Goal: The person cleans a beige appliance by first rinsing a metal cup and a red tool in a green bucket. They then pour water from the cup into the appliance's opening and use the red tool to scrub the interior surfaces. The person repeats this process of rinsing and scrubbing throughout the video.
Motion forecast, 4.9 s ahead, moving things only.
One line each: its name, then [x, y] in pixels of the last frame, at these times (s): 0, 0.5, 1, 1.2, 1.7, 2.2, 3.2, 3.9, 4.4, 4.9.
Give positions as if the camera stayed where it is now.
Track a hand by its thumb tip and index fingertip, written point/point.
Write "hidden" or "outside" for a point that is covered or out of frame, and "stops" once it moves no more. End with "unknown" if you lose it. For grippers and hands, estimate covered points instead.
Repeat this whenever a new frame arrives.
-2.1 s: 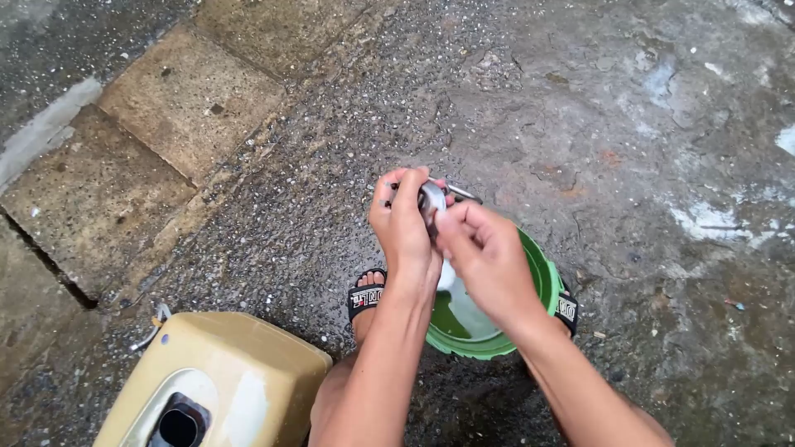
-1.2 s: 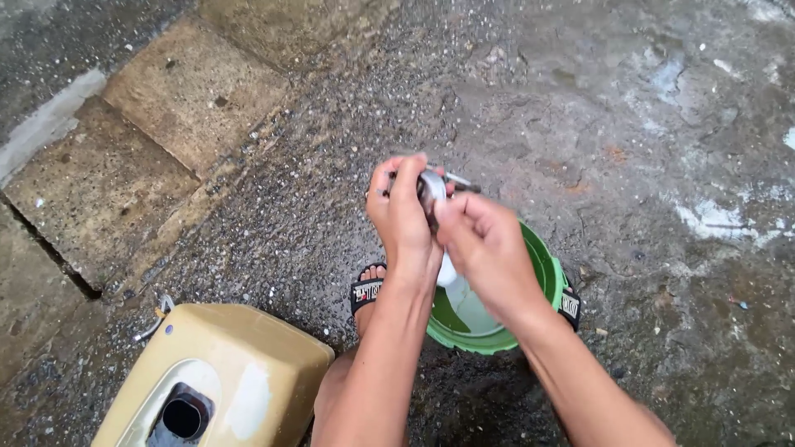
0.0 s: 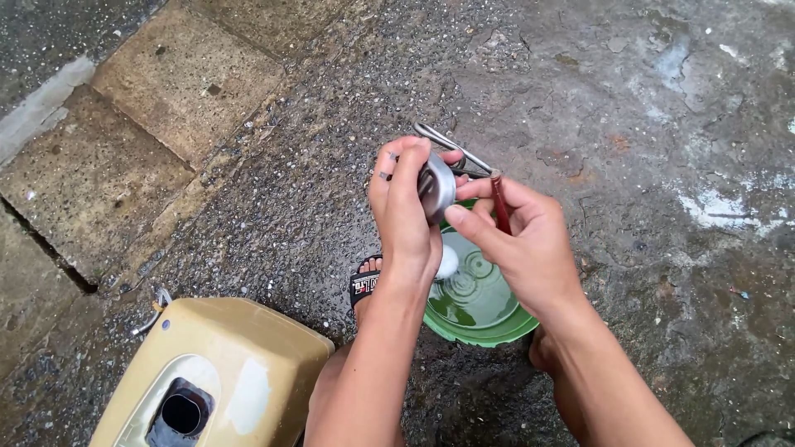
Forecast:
metal heating element with round flange: [441, 181] [450, 185] [457, 194] [457, 194] [458, 188] [458, 196] [475, 187] [419, 188] [417, 187] [421, 197]
small red tool: [501, 205] [503, 207] [509, 192] [509, 197] [504, 211] [510, 192] [518, 185] [506, 204] [512, 226] [517, 247]
left hand: [423, 140]/[420, 145] [435, 145]/[433, 147] [446, 152]/[443, 151] [444, 151]/[442, 149] [438, 157]/[444, 151] [451, 156]/[449, 153] [458, 155]/[456, 154] [389, 142]/[398, 157] [386, 158]/[394, 154] [389, 152]/[408, 155]
right hand: [449, 217]/[457, 197] [462, 216]/[465, 211] [481, 196]/[474, 218] [476, 207]/[473, 218] [457, 242]/[469, 219] [476, 200]/[474, 213] [470, 208]/[485, 183] [515, 176]/[478, 183] [485, 303]/[485, 307] [505, 226]/[494, 209]

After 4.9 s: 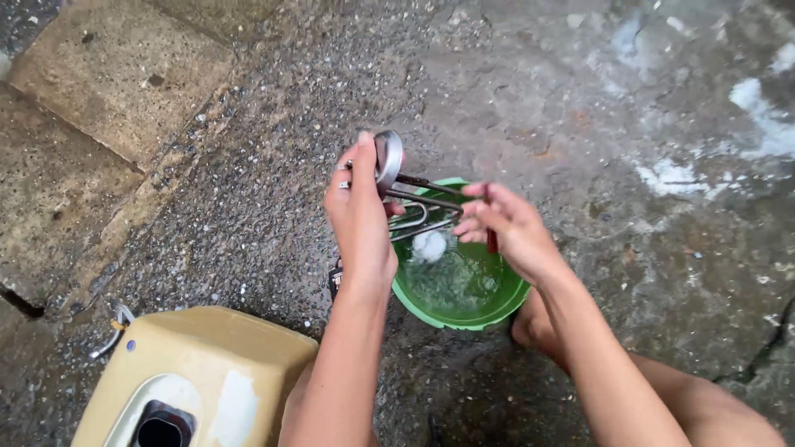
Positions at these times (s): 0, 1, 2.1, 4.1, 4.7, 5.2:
metal heating element with round flange: [397, 189] hidden [475, 207] [524, 243] hidden hidden
small red tool: [491, 228] [538, 239] hidden hidden hidden [494, 261]
beige water heater appliance: [193, 397] [193, 397] [193, 397] [193, 397] [193, 397] [191, 420]
left hand: [362, 143]/[380, 143] [458, 286]/[444, 272] [441, 151]/[456, 134] [499, 232]/[494, 226] [449, 251]/[456, 249] [209, 402]/[168, 393]
right hand: [479, 209]/[466, 192] [544, 269]/[534, 227] [564, 221]/[554, 197] unknown

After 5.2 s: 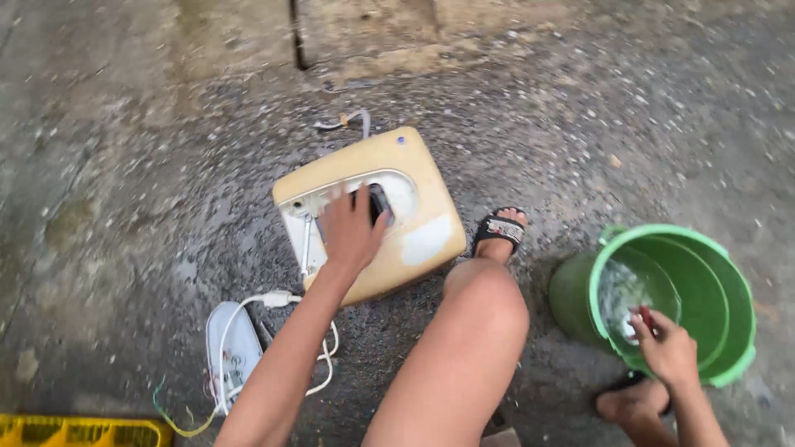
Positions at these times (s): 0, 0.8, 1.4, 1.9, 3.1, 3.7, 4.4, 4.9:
small red tool: [647, 318] hidden hidden [640, 311] [483, 172] [448, 153] [583, 149] [694, 301]
whitish metal cup: [632, 330] [632, 330] [629, 311] [627, 297] [437, 174] [414, 163] [541, 139] [672, 285]
beige water heater appliance: [370, 216] [354, 193] [362, 197] [355, 197] [377, 203] [375, 203] stops
left hand: [387, 216]/[368, 187] [349, 226]/[340, 212] [347, 226]/[340, 212] [355, 214]/[340, 219] [363, 210]/[349, 188] [342, 218]/[334, 199] [412, 259]/[385, 218] [419, 243]/[385, 216]
right hand: [637, 325]/[644, 318] [589, 320]/[616, 312] [611, 343]/[630, 341] [619, 329]/[632, 296] [476, 213]/[456, 162] [446, 192]/[435, 144] [546, 187]/[551, 139] [657, 309]/[688, 291]

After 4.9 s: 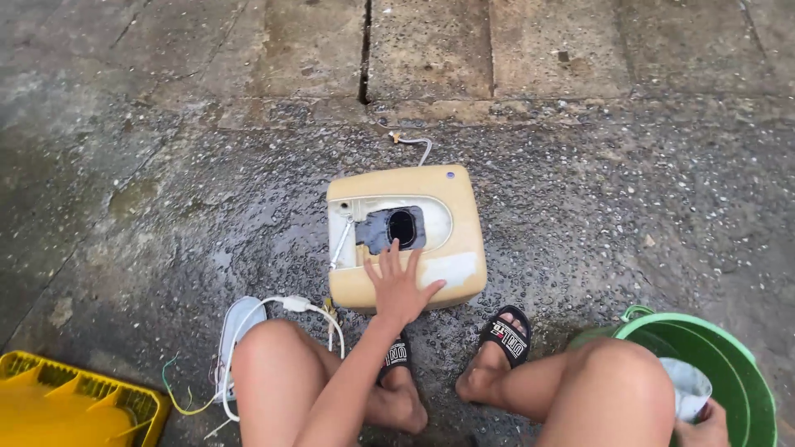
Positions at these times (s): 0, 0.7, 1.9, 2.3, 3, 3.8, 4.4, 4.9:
small red tool: [704, 411] [608, 289] hidden hidden hidden hidden hidden hidden
whitish metal cup: [683, 389] outside hidden hidden hidden hidden hidden hidden
beige water heater appliance: [406, 237] [407, 256] [416, 236] [419, 242] stops
left hand: [443, 281]/[416, 248] [414, 260]/[411, 231] [379, 229]/[382, 228] [382, 242]/[386, 232] [382, 244]/[386, 233] [375, 238]/[379, 231] [387, 247]/[389, 240] [381, 244]/[384, 236]
right hand: [664, 409]/[699, 398] [645, 267]/[655, 262] [434, 219]/[441, 194] [428, 226]/[448, 200] [431, 229]/[448, 203] stops

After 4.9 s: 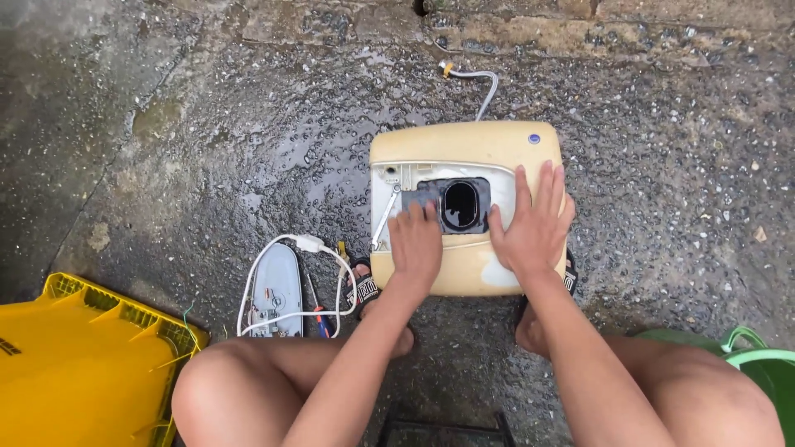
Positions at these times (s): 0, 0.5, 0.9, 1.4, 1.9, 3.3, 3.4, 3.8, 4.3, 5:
small red tool: hidden hidden hidden hidden hidden [454, 238] [455, 233] [481, 214] hidden hidden
beige water heater appliance: [467, 209] [467, 209] [467, 209] [467, 209] [467, 209] [467, 209] [467, 209] [492, 250] stops
left hand: [424, 215]/[427, 204] [428, 205]/[428, 198] [435, 222]/[422, 200] [433, 216]/[420, 202] [437, 222]/[424, 199] [462, 278]/[457, 258] [458, 278]/[456, 252] [423, 242]/[407, 190] [442, 249]/[407, 185] [447, 244]/[411, 182]
right hand: [495, 208]/[518, 172] [496, 207]/[520, 171] [496, 206]/[518, 170] [497, 207]/[520, 169] [513, 215]/[521, 172] [463, 256]/[457, 233] [459, 245]/[457, 222] [488, 234]/[484, 200] [469, 222]/[450, 203] [472, 227]/[452, 214]

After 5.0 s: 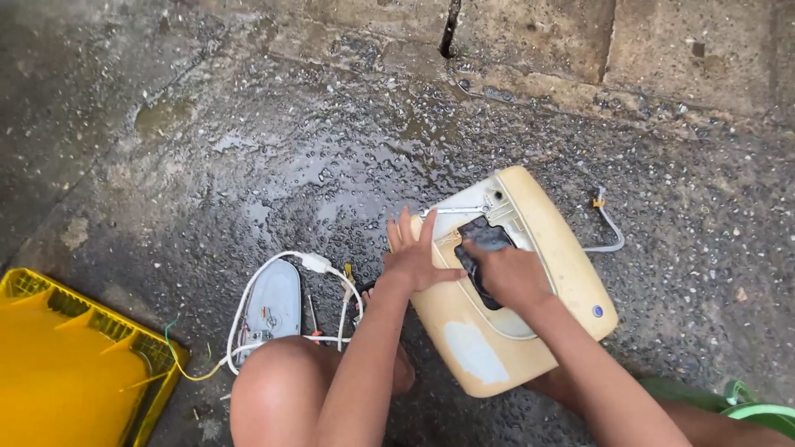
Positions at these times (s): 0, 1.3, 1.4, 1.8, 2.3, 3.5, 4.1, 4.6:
left hand: [469, 273]/[433, 210] [467, 272]/[430, 209] [468, 273]/[430, 209] [459, 294]/[431, 208] stops
right hand: [489, 260]/[468, 244] [487, 269]/[467, 263] [485, 270]/[465, 263] [484, 273]/[465, 266] [492, 258]/[474, 252] [491, 240]/[471, 225] [494, 241]/[471, 226] [498, 250]/[477, 235]

